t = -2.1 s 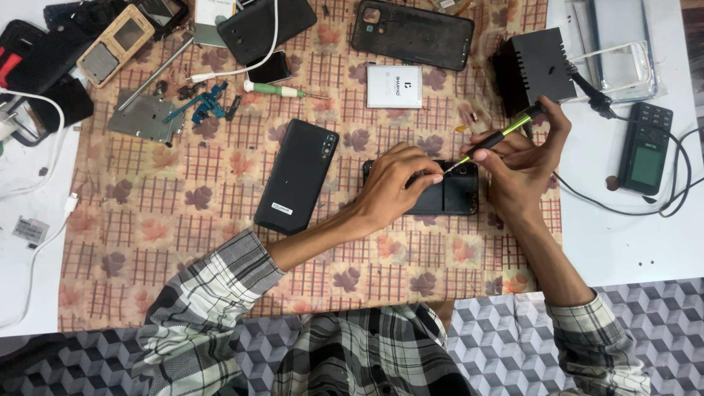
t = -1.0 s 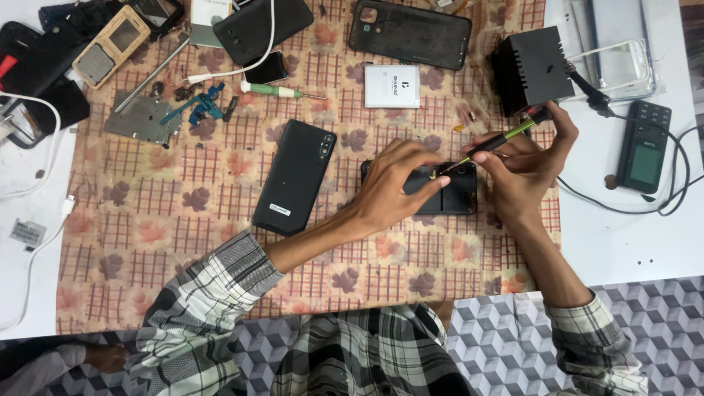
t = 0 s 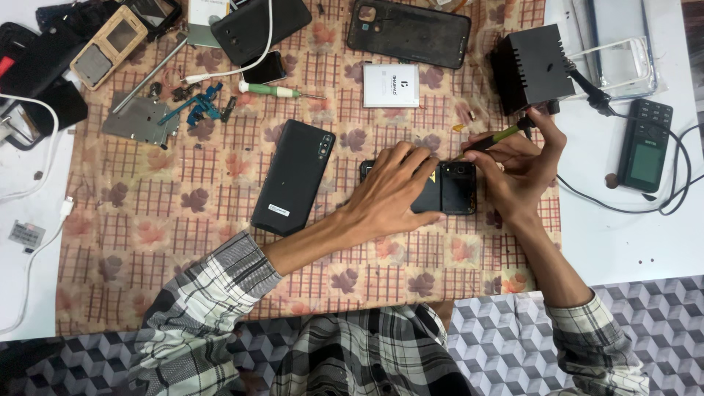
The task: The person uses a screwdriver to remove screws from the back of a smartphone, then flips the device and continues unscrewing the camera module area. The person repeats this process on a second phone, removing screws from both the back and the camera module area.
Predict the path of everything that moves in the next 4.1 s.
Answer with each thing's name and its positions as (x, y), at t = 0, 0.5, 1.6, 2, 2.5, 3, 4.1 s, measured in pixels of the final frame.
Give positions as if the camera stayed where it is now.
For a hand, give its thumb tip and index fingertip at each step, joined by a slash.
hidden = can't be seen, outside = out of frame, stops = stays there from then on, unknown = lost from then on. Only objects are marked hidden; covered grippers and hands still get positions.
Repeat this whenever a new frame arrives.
green and black precision screwdriver: (495, 139) (493, 141) (471, 150) (478, 143) (462, 155) (480, 146) (471, 147)
right hand: (474, 148)/(531, 113) (473, 152)/(527, 116) (458, 165)/(491, 141) (472, 158)/(502, 130) (446, 163)/(476, 143) (463, 156)/(501, 130) (450, 161)/(484, 135)

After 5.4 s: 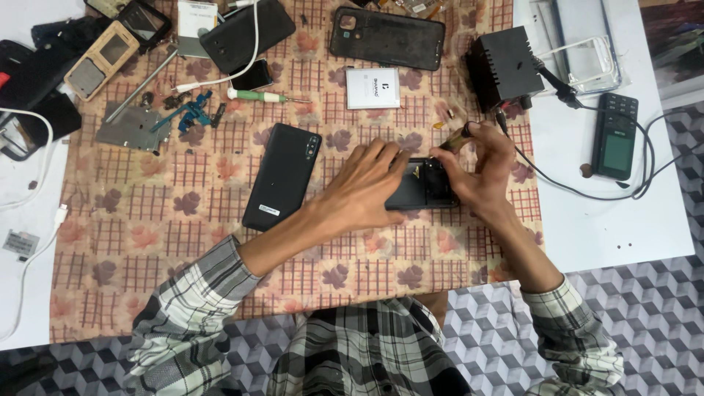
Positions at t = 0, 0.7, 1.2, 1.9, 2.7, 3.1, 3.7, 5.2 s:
green and black precision screwdriver: (454, 142) (454, 137) (480, 134) (463, 132) (282, 155) (283, 154) (344, 122) (360, 119)
left hand: (396, 221)/(400, 150) (378, 216)/(379, 157) (376, 222)/(372, 159) (396, 236)/(391, 212) (389, 224)/(396, 211) (387, 222)/(393, 213) (386, 219)/(396, 207) (389, 220)/(396, 205)
right hand: (438, 154)/(478, 126) (442, 153)/(469, 115) (460, 146)/(513, 109) (449, 155)/(477, 111) (287, 171)/(271, 125) (287, 174)/(272, 128) (336, 143)/(351, 89) (351, 126)/(377, 79)

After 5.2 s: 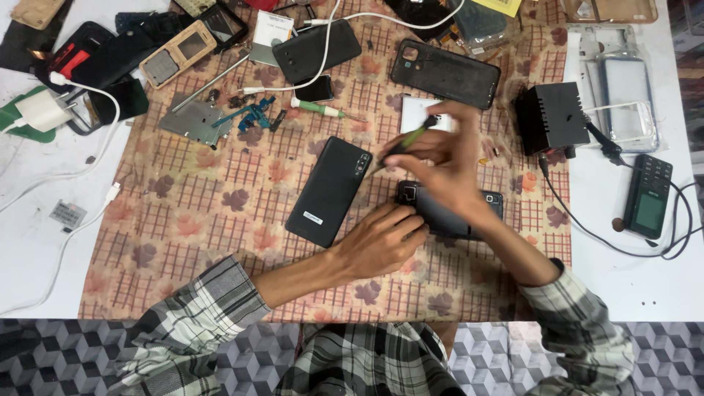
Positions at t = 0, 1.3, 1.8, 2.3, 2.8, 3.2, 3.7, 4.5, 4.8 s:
green and black precision screwdriver: (404, 143) (465, 186) (480, 182) (471, 186) (474, 187) (470, 189) (485, 191) (474, 194) (476, 192)
left hand: (410, 243)/(419, 230) (407, 202)/(413, 193) (409, 204)/(415, 194) (408, 204)/(414, 197) (406, 200)/(420, 186) (402, 200)/(420, 187) (407, 201)/(418, 191) (408, 192)/(422, 178) (414, 206)/(417, 201)
right hand: (394, 148)/(427, 109) (453, 193)/(493, 165) (465, 189)/(509, 161) (460, 192)/(502, 165) (462, 193)/(502, 166) (458, 196)/(498, 169) (469, 198)/(512, 172) (460, 201)/(497, 172) (461, 199)/(501, 171)

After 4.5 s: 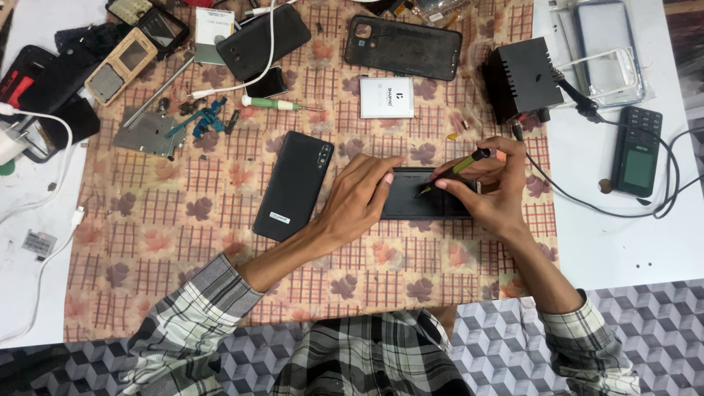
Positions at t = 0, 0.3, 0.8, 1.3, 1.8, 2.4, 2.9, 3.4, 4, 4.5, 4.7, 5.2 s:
left hand: (388, 176)/(401, 160) (397, 190)/(400, 184) (400, 201)/(400, 194) (397, 199)/(399, 190) (398, 198)/(398, 192) (400, 205)/(402, 193) (408, 205)/(404, 193) (404, 203)/(404, 195) (401, 205)/(401, 200) stops
right hand: (444, 178)/(477, 144) (446, 176)/(481, 142) (451, 173)/(494, 140) (444, 176)/(479, 143) (443, 176)/(482, 145) (450, 171)/(494, 140) (450, 171)/(494, 138) (449, 174)/(492, 142) (445, 175)/(489, 144) (443, 177)/(484, 148) stops

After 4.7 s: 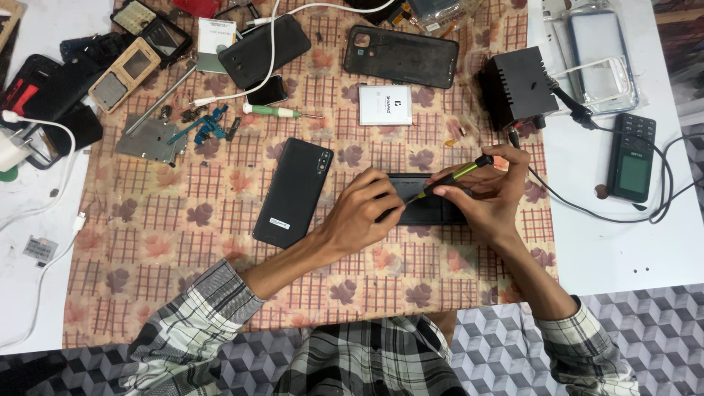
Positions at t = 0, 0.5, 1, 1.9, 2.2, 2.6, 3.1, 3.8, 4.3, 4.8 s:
green and black precision screwdriver: (452, 176) (452, 178) (453, 177) (500, 202) (499, 197) (498, 198) (493, 199) (480, 198) (472, 200) (475, 200)
left hand: (399, 209)/(398, 208) (399, 211)/(398, 208) (405, 216)/(402, 202) (408, 234)/(405, 178) stops
right hand: (441, 183)/(482, 154) (440, 184)/(481, 154) (443, 183)/(484, 154) (486, 208)/(534, 185) (487, 203)/(535, 182) (485, 204)/(529, 182) (478, 207)/(521, 183) (460, 213)/(499, 187) (458, 215)/(485, 189) (463, 213)/(492, 193)

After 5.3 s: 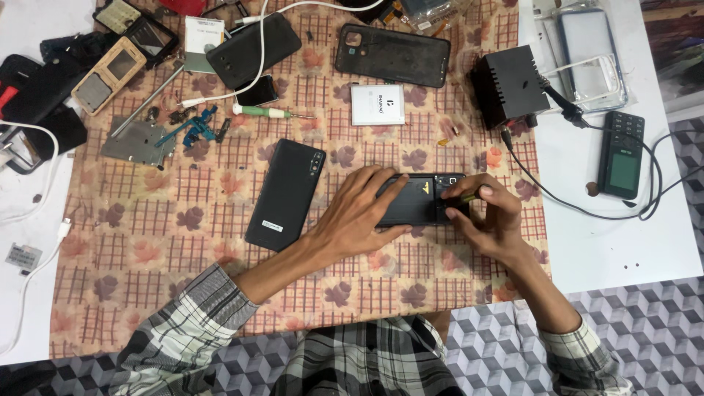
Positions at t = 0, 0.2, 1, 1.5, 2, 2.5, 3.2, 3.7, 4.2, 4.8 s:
left hand: (404, 233)/(400, 178) (404, 232)/(401, 178) (404, 233)/(402, 173) (405, 233)/(403, 174) (406, 234)/(404, 175) (405, 233)/(403, 175) outside unknown

